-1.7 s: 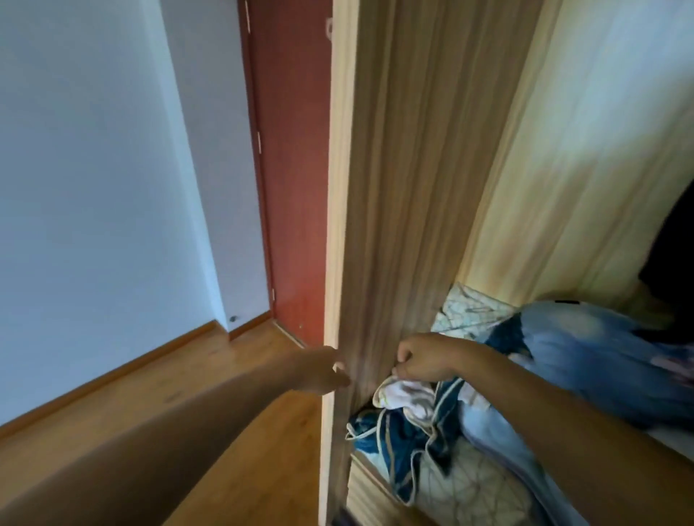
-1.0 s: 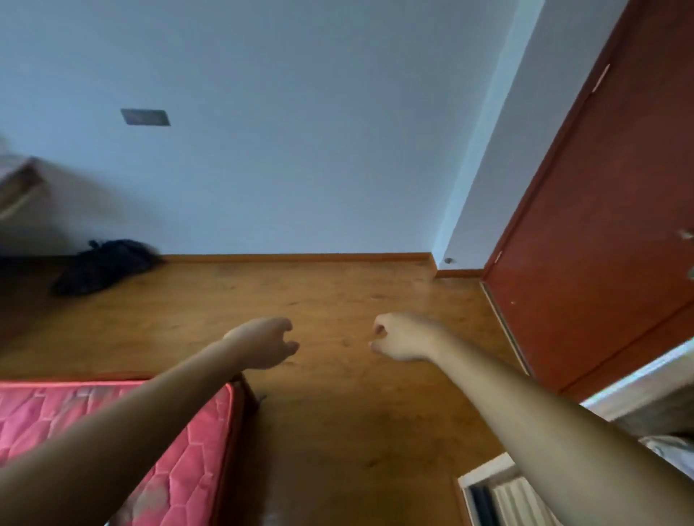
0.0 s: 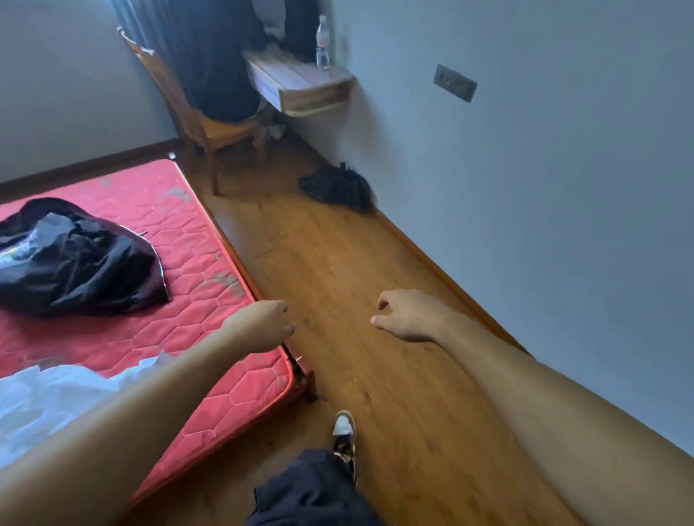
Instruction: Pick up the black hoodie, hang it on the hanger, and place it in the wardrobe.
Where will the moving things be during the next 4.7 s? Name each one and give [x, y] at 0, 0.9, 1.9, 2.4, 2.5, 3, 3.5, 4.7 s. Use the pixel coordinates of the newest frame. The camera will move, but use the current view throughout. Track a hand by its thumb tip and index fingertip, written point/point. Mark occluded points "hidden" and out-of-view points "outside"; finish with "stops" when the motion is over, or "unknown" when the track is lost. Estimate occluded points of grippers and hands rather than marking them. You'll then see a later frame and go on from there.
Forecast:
maroon coat with black lining: [78, 262] [78, 262] [78, 262] [78, 262] [78, 262] [62, 256] [68, 265] [54, 193]
left hand: [292, 323]/[284, 318] [197, 229]/[186, 240] [114, 182]/[102, 194] [93, 193]/[85, 202] [89, 200]/[81, 209] [95, 226]/[83, 230] [125, 247]/[109, 251] outside
right hand: [370, 317]/[377, 306] [235, 185]/[236, 187] [122, 143]/[118, 148] [91, 178]/[89, 181] [88, 187]/[85, 191] [88, 228]/[83, 232] [63, 227]/[51, 221] outside

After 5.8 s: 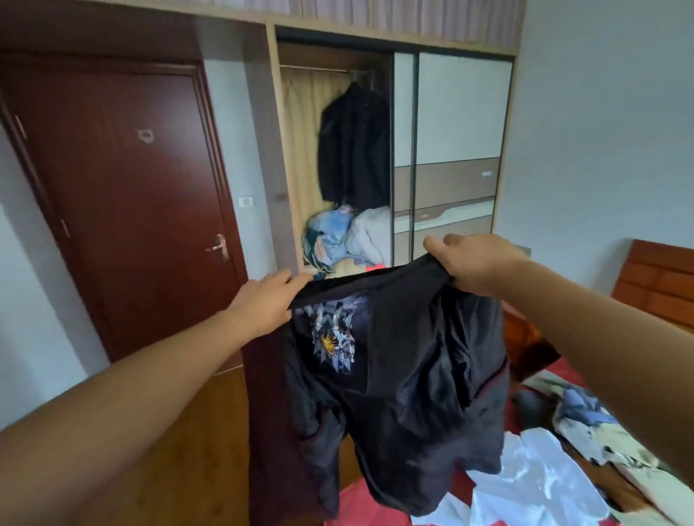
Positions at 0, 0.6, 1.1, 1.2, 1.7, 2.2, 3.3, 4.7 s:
maroon coat with black lining: [380, 385] [277, 379] [198, 335] [206, 321] [262, 272] [304, 251] [344, 185] [316, 197]
left hand: [290, 307]/[311, 273] [157, 293]/[174, 281] [130, 254]/[148, 247] [138, 247]/[159, 239] [209, 235]/[221, 228] [273, 215]/[279, 211] [312, 149]/[316, 143] [286, 195]/[288, 192]
right hand: [453, 269]/[439, 252] [322, 259]/[286, 244] [263, 262]/[243, 259] [266, 254]/[247, 248] [299, 220]/[286, 208] [332, 206]/[326, 192] [362, 160]/[359, 148] [321, 190]/[315, 184]

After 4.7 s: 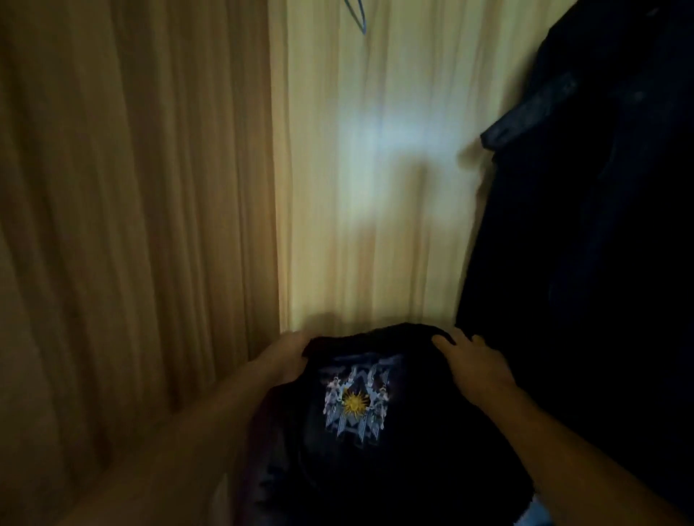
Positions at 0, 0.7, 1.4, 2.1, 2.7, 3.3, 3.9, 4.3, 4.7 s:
maroon coat with black lining: [385, 439] [401, 448] [401, 448] [401, 448] [401, 448] [401, 448] outside outside outside
blue wire hanger: [358, 15] [358, 15] outside [286, 53] [402, 307] [378, 377] [303, 356] [345, 372] [347, 333]
left hand: [305, 355]/[324, 341] [299, 237]/[300, 224] outside outside [409, 388]/[393, 315] [406, 350]/[403, 335] [328, 314]/[325, 330] [361, 324]/[360, 341] [349, 288]/[351, 302]
right hand: [449, 370]/[435, 335] [411, 256]/[412, 229] outside [408, 35]/[427, 8] [398, 282]/[385, 264] [391, 353]/[386, 352] [445, 406]/[460, 368] [419, 344]/[419, 336] [459, 335]/[479, 338]

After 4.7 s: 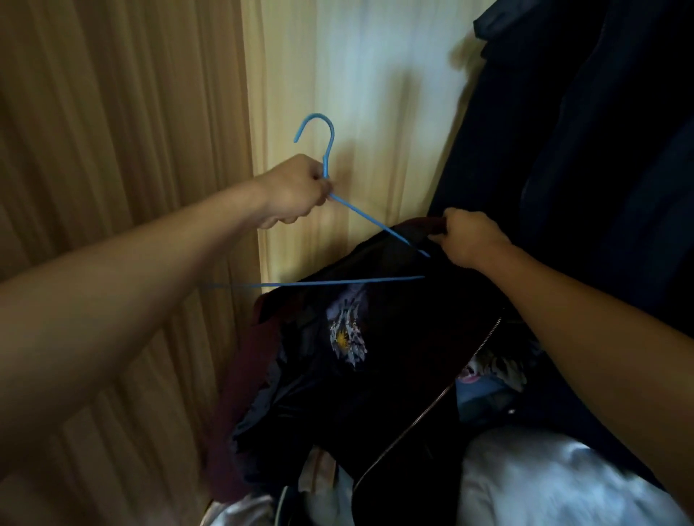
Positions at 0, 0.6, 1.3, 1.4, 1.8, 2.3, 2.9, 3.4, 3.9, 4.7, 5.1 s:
maroon coat with black lining: [363, 369] [362, 367] [329, 372] [326, 376] [332, 393] [322, 361] [370, 261] outside outside outside outside
blue wire hanger: [323, 239] [336, 244] [337, 303] [335, 308] [337, 316] [357, 262] [417, 110] outside outside outside outside
left hand: [324, 180]/[325, 195] [342, 190]/[337, 206] [354, 257]/[348, 259] [346, 256]/[345, 262] [286, 330]/[275, 314] [312, 237]/[303, 251] [378, 137]/[356, 83] outside outside outside outside
right hand: [429, 235]/[447, 238] [416, 226]/[434, 229] [344, 290]/[360, 256] [346, 297]/[355, 267] [359, 287]/[366, 264] [382, 235]/[393, 222] [434, 78]/[461, 48] outside outside outside outside

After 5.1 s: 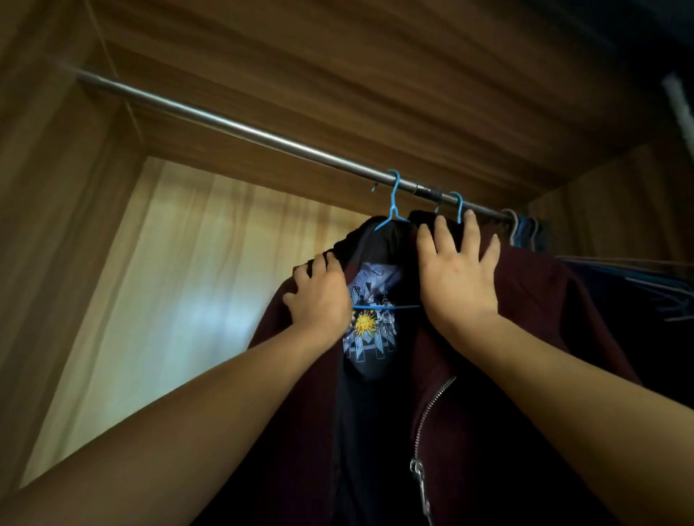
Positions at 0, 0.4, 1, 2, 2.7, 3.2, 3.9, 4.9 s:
maroon coat with black lining: [396, 396] [401, 405] [406, 400] [423, 410] [420, 420] [475, 519] stops
left hand: [340, 291]/[327, 250] [329, 285]/[324, 246] [324, 281]/[324, 261] [374, 313]/[328, 272] [361, 382]/[331, 338] [545, 406]/[549, 364] outside outside
right hand: [437, 264]/[429, 223] [441, 291]/[435, 229] [475, 258]/[480, 232] [409, 350]/[456, 286] [388, 434]/[394, 418] [599, 465]/[596, 391] outside outside

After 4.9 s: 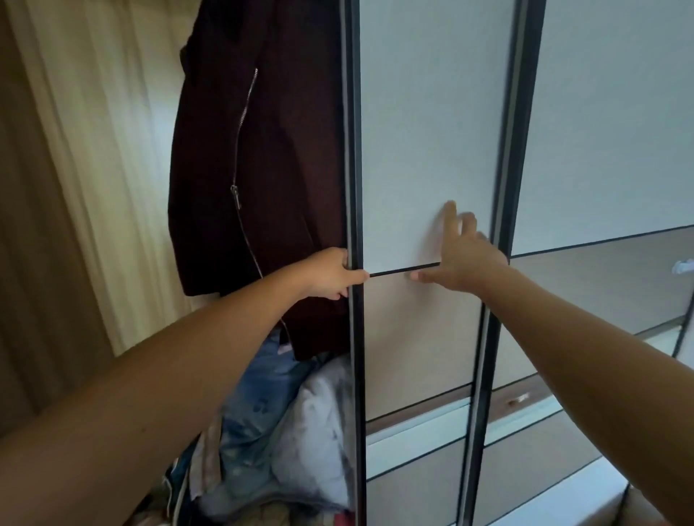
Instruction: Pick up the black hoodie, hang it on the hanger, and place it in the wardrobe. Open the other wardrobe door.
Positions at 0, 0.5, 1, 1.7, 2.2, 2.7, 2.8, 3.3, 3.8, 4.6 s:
white and beige sliding wardrobe door: [421, 331] [357, 355] [301, 364] [282, 361] [289, 345] [289, 345] [289, 345] [289, 345] [289, 345] hidden
left hand: [369, 272]/[363, 273] [206, 298]/[207, 287] [2, 330]/outside outside outside [87, 449]/[88, 395] [173, 449]/[168, 407] [510, 425]/[480, 422] [626, 373]/[604, 369] [681, 301]/[679, 294]
right hand: [409, 279]/[448, 203] [281, 304]/[317, 218] [162, 338]/[163, 239] [148, 331]/[116, 250] [150, 332]/[110, 251] [181, 410]/[199, 388] [252, 433]/[278, 419] [591, 409]/[603, 413] outside outside

